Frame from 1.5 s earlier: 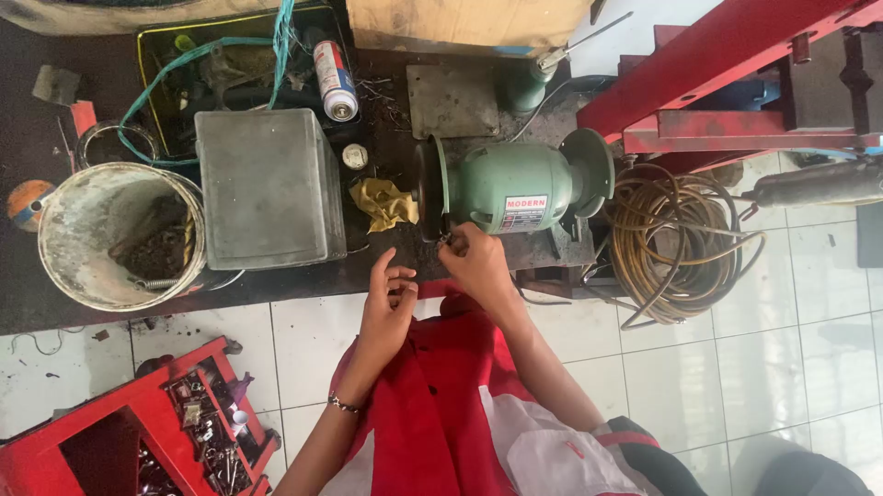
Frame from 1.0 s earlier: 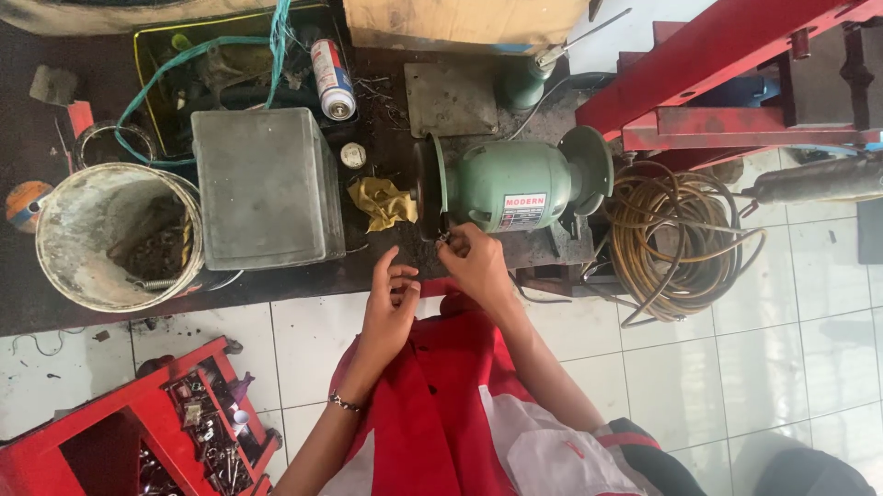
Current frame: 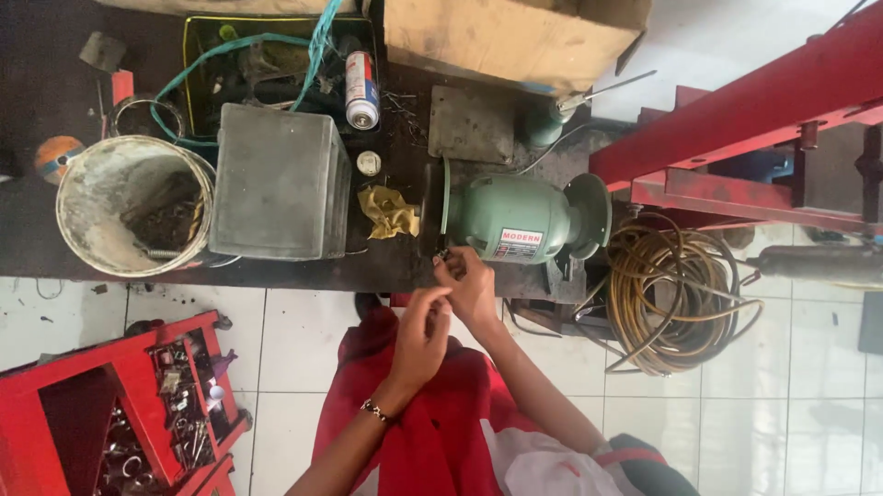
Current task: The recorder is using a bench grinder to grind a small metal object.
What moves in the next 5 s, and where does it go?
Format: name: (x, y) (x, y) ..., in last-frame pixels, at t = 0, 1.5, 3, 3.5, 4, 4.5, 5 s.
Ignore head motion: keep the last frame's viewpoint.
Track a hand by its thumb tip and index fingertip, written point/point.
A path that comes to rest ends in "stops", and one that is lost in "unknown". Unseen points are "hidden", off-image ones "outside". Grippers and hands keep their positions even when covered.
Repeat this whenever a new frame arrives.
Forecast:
left hand: (447, 308)/(448, 291) (436, 310)/(438, 308) (427, 307)/(433, 312) stops

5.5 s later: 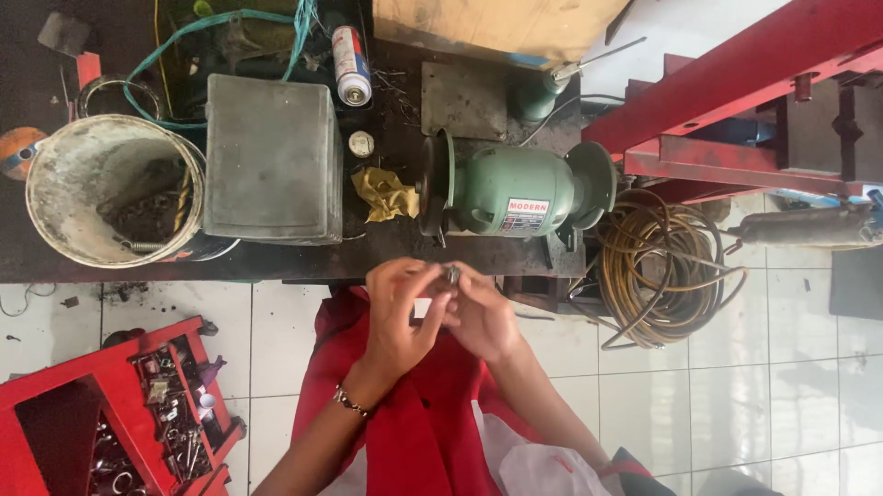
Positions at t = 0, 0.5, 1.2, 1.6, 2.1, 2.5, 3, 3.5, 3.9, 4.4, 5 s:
small round metal part: (451, 274) (451, 296) (457, 299) (449, 285) (438, 244) (436, 238) (438, 236) stops
left hand: (441, 295)/(434, 268) (443, 306)/(444, 285) (441, 300)/(445, 293) (440, 293)/(439, 282) (418, 273)/(415, 261) (409, 274)/(407, 262) (420, 269)/(417, 255) (431, 268)/(429, 255) (444, 265)/(438, 251) stops
right hand: (467, 274)/(450, 272) (464, 303)/(448, 283) (454, 317)/(458, 283) (449, 298)/(455, 277) (441, 255)/(446, 243) (439, 245)/(444, 234) stops

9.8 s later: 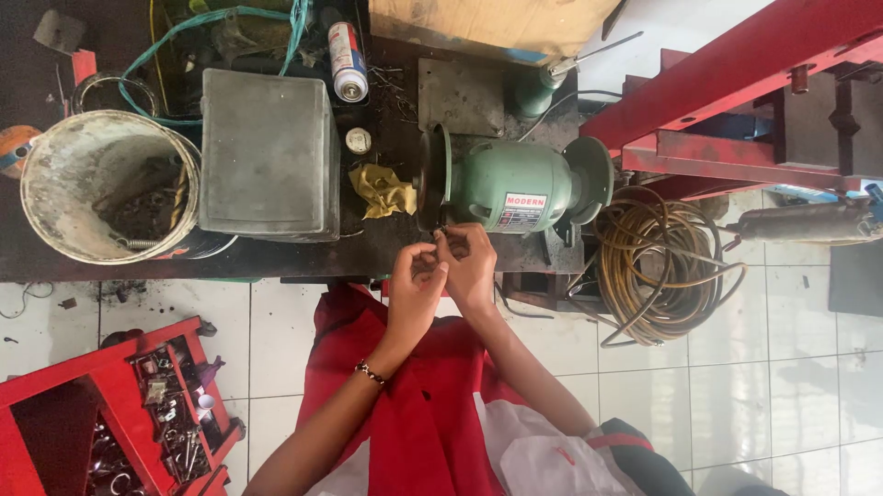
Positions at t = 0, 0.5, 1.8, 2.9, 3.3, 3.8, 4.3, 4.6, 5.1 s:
small round metal part: (440, 229) (439, 227) (442, 226) (444, 223) (464, 229) (477, 287) (478, 304) (481, 309) (458, 286)
left hand: (446, 266)/(435, 249) (445, 266)/(435, 249) (447, 266)/(436, 249) (449, 266)/(436, 249) (447, 271)/(433, 252) (467, 300)/(459, 278) (459, 318)/(479, 311) (460, 325)/(474, 322) (449, 285)/(444, 277)
right hand: (439, 235)/(446, 233) (438, 234)/(446, 232) (440, 232)/(449, 229) (441, 230)/(450, 227) (464, 238)/(473, 232) (491, 290)/(482, 273) (481, 323)/(491, 301) (484, 327)/(483, 285) (461, 299)/(461, 273)

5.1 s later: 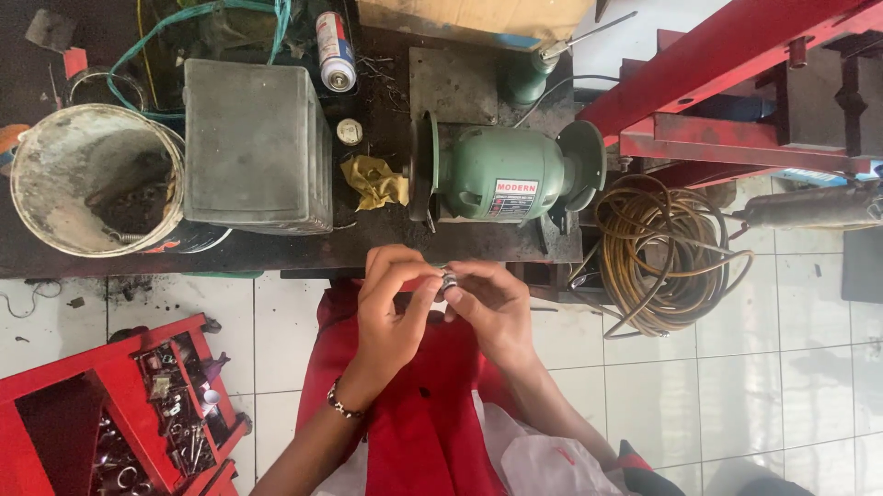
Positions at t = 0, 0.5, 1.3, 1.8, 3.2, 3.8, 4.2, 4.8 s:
small round metal part: (448, 282) (443, 276) (436, 225) stops
left hand: (437, 281)/(432, 273) (434, 267)/(432, 267) (398, 279)/(398, 269) stops
right hand: (453, 295)/(453, 269) (447, 288)/(451, 273) (436, 231)/(444, 225) stops

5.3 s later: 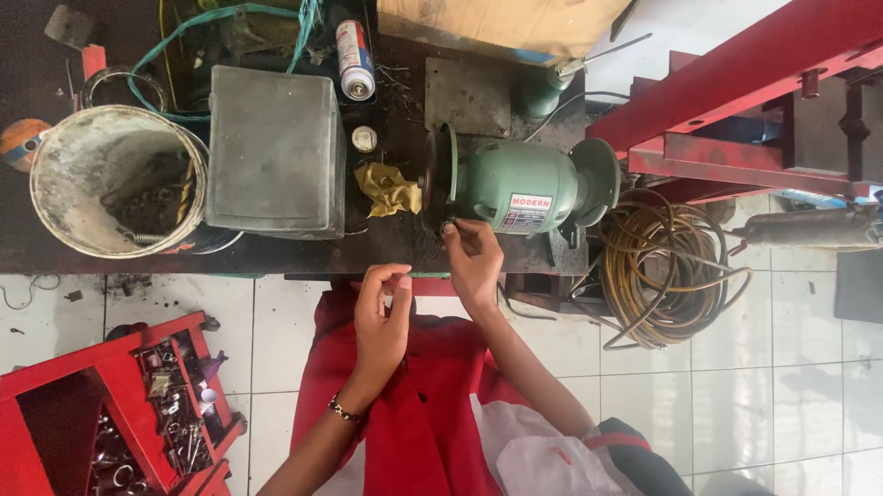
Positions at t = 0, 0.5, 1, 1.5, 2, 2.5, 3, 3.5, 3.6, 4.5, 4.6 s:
small round metal part: (448, 225) (448, 221) (450, 266) (455, 285) (458, 299) (481, 315) (473, 306) (477, 274) (479, 279) (487, 307) (484, 307)
left hand: (408, 283)/(409, 271) (409, 281)/(410, 270) (451, 282)/(440, 254) (452, 295)/(452, 273) (459, 312)/(439, 296) (471, 326)/(464, 301) (453, 302)/(457, 297) (453, 288)/(462, 272) (462, 296)/(472, 274) (478, 320)/(486, 293) (473, 318)/(482, 294)
right hand: (449, 227)/(456, 222) (448, 228)/(453, 223) (467, 270)/(455, 253) (461, 295)/(456, 266) (461, 315)/(456, 283) (504, 316)/(467, 303) (493, 308)/(475, 290) (497, 289)/(467, 249) (485, 292)/(465, 253) (517, 300)/(461, 296) (517, 298)/(462, 302)

